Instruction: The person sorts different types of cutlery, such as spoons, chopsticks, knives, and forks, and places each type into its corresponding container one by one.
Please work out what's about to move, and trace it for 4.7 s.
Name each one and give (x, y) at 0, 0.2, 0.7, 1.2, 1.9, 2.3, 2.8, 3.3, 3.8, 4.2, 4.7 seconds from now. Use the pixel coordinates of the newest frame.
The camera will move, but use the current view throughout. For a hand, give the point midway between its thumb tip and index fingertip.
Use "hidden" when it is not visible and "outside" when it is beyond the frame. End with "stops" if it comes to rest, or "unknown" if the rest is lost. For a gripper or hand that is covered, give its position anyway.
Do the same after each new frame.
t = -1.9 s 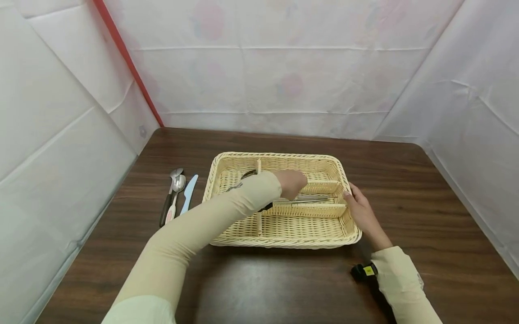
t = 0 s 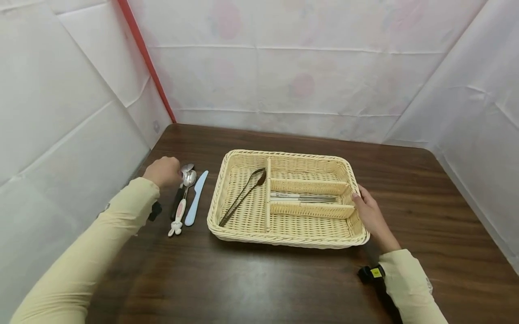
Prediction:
black-handled spoon: (179, 192) (179, 192) (181, 191) (193, 168) (309, 197) (317, 214) (316, 220) (313, 224) stops
left hand: (169, 180) (169, 186) (170, 189) (182, 172) (292, 200) (304, 218) (307, 219) (309, 220) (309, 219) (259, 184) (176, 198)

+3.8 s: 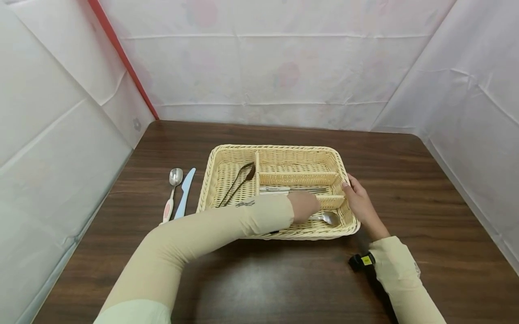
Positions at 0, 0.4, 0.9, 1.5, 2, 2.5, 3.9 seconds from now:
spoon with pink bunny handle: (170, 201) (170, 201) (170, 201) (169, 203) (163, 190) (220, 182) (305, 218)
left hand: (300, 213) (247, 180) (162, 199) (162, 203) (160, 191) (217, 183) (297, 213)

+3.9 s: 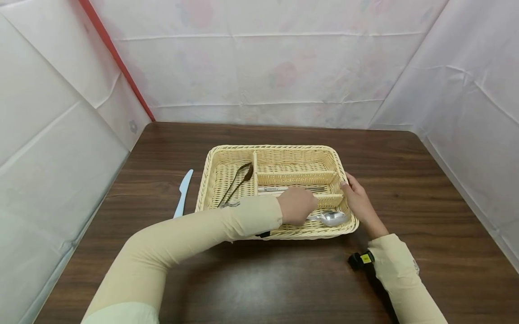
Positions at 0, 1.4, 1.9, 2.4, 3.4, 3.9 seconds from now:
light blue plastic knife: (182, 196) (182, 196) (182, 196) (182, 199) (182, 171) hidden
left hand: (296, 213) (288, 199) (168, 183) (174, 199) (175, 171) unknown

